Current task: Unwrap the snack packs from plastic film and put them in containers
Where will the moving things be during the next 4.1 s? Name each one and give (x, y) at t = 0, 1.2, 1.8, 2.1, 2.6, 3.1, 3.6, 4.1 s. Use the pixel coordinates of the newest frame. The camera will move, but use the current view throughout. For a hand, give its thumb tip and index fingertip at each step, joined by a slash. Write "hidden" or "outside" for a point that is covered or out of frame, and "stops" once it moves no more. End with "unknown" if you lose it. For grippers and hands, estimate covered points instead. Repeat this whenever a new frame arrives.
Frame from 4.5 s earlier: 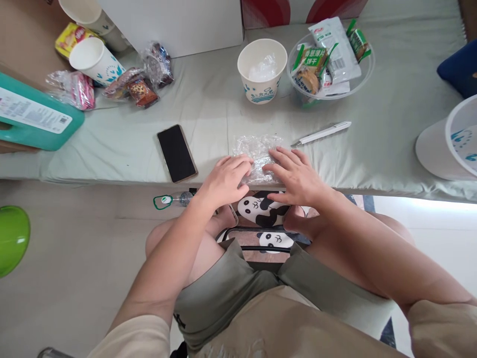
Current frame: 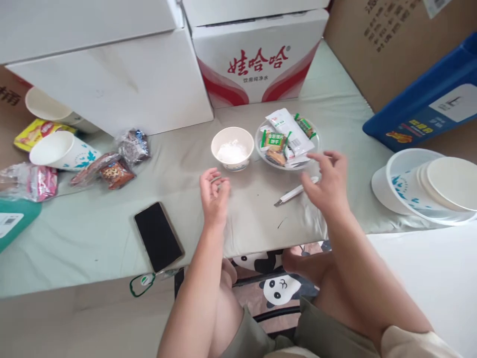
white paper cup with blue pattern: (233, 149) (352, 65) (348, 42) stops
clear plastic bowl with green and white snack packs: (287, 141) (344, 134) (340, 119) (332, 88) (335, 66) stops
white paper cup with blue pattern: (62, 152) (62, 152) (62, 152) (62, 152) (62, 152) (62, 152) (62, 167) (201, 155)
left hand: (228, 181)/(215, 172) (334, 74)/(332, 64) (244, 183)/(250, 178) (226, 173)/(237, 167) (197, 174)/(209, 166) (58, 234)/(70, 204) (45, 238)/(48, 214) (40, 242)/(45, 219)
right hand: (303, 175)/(305, 159) (346, 161)/(346, 161) (318, 147)/(329, 135) (306, 117)/(316, 100) (279, 113)/(283, 98) (93, 204)/(85, 197) (54, 176)/(65, 177) (200, 171)/(194, 179)

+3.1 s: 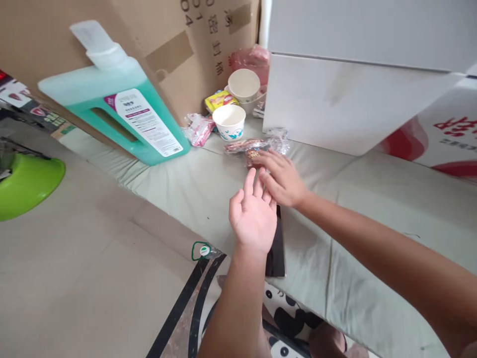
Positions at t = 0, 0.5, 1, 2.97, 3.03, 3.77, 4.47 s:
white paper cup with blue pattern: (230, 122) (226, 125) (370, 186) hidden hidden (377, 192) (377, 192)
pink translucent bowl with gold rim: (252, 62) (252, 62) (252, 62) (258, 63) (258, 54) (221, 70) outside
left hand: (241, 186)/(255, 166) (221, 180)/(229, 162) (229, 184)/(239, 168) (247, 58)/(248, 61) (245, 53)/(248, 56) (246, 83)/(244, 77) outside
right hand: (259, 173)/(249, 162) (227, 131)/(228, 135) (370, 204)/(360, 208) (237, 75)/(244, 58) (237, 74)/(243, 54) (213, 108)/(228, 80) outside

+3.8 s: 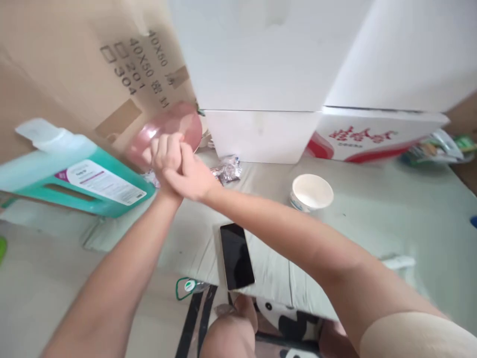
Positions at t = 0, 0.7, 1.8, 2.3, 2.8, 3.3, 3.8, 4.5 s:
pink translucent bowl with gold rim: (165, 134) (450, 199) (372, 181) stops
brown cocoa snack packs: (216, 187) (216, 187) (220, 179) hidden hidden hidden hidden (310, 236)
wrapped long red and yellow striped snack bundle: (203, 179) (203, 179) hidden hidden (231, 187) (256, 200) (261, 206) (269, 216)
wrapped dark silvery snack bundle: (230, 169) (230, 169) (234, 169) (247, 174) (261, 180) (289, 201) (296, 199) (304, 206)
white utility knife: (397, 263) (397, 263) (397, 263) (397, 263) (397, 263) (397, 263) (433, 293) (439, 275)
clear plastic film: (216, 187) (216, 187) hidden hidden hidden hidden hidden (314, 236)
left hand: (186, 142)/(185, 136) outside (232, 192)/(219, 166) unknown
right hand: (160, 170)/(171, 144) outside (387, 247)/(397, 233) (375, 242)/(381, 230) unknown

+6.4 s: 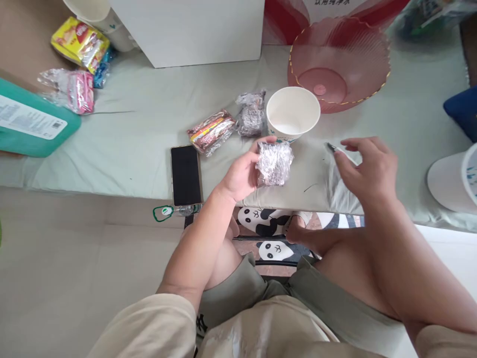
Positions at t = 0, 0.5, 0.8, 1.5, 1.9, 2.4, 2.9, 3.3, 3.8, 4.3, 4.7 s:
brown cocoa snack packs: (274, 163) (285, 172) (285, 168) (241, 178) (204, 176) (209, 168) (262, 162) (274, 184) (263, 155) (250, 161) (269, 171)
white utility knife: (341, 156) (354, 166) stops
black smartphone: (186, 175) (186, 175) (186, 175) (186, 175) (180, 166) (162, 148) stops
clear plastic film: (274, 163) (283, 170) (283, 167) (246, 175) (217, 174) (223, 168) (267, 163) (292, 178) (276, 184) (258, 206) (277, 199)
left hand: (264, 157)/(277, 139) (280, 164)/(288, 151) (281, 153)/(285, 151) (225, 160)/(226, 160) (191, 178)/(186, 161) (207, 148)/(214, 146) (267, 151)/(274, 152) (267, 183)/(278, 169) (247, 133)/(268, 145) (241, 136)/(256, 144) (260, 152)/(245, 142)
right hand: (333, 156)/(334, 147) (294, 168)/(296, 152) (301, 166)/(299, 162) (235, 196)/(242, 159) (206, 193)/(210, 159) (210, 191)/(216, 150) (279, 156)/(275, 157) (332, 145)/(324, 145) (288, 183)/(280, 184) (276, 171)/(281, 165) (278, 173)/(283, 179)

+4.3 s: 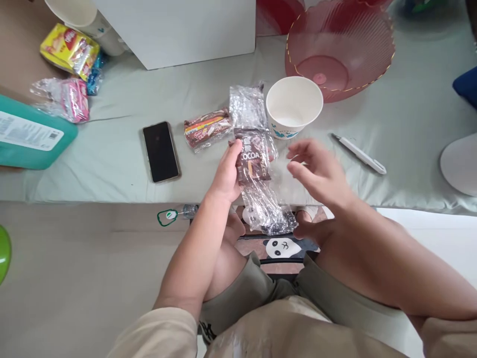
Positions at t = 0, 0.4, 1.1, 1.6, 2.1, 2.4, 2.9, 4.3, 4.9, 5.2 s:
brown cocoa snack packs: (253, 157) (275, 166) (261, 166) (275, 167) (275, 167) (275, 167) (275, 167) (267, 179) (279, 168) (297, 163)
clear plastic film: (265, 204) (284, 196) (250, 179) (251, 179) (258, 181) (261, 183) (264, 175) (266, 201) (262, 185) (267, 192)
left hand: (242, 132)/(257, 140) (263, 147)/(246, 139) (218, 153)/(216, 161) (225, 142)/(223, 152) (213, 148)/(214, 160) (227, 146)/(214, 140) (216, 126)/(217, 146) (250, 169)/(253, 169) (256, 139)/(262, 148) (269, 168)/(271, 156)
right hand: (281, 166)/(286, 159) (284, 168)/(289, 174) (264, 169)/(248, 162) (288, 160)/(281, 157) (318, 164)/(308, 151) (306, 163)/(309, 134) (311, 139)/(305, 146) (264, 191)/(256, 163) (272, 179)/(270, 154) (298, 167)/(285, 148)

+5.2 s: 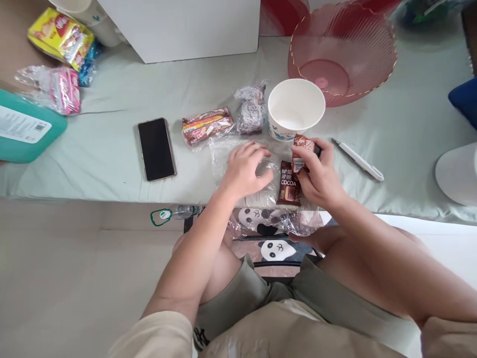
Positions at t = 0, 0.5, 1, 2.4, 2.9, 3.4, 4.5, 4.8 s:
brown cocoa snack packs: (297, 167) (291, 180) (299, 184) (323, 74) stops
clear plastic film: (265, 194) (265, 194) (265, 194) (265, 194) (298, 179) (311, 169) (307, 160) (315, 161)
left hand: (268, 170)/(271, 159) (266, 190)/(277, 164) (274, 191)/(279, 163) (272, 184)/(275, 162) (272, 173)/(272, 163) (279, 143)/(273, 146) (208, 109)/(208, 138) (224, 122)/(223, 138)
right hand: (297, 171)/(285, 151) (284, 205)/(282, 184) (289, 207)/(291, 190) (339, 89)/(338, 79) (310, 158)/(305, 155) (317, 158)/(319, 150) (365, 135)/(360, 144) (362, 138)/(360, 147)

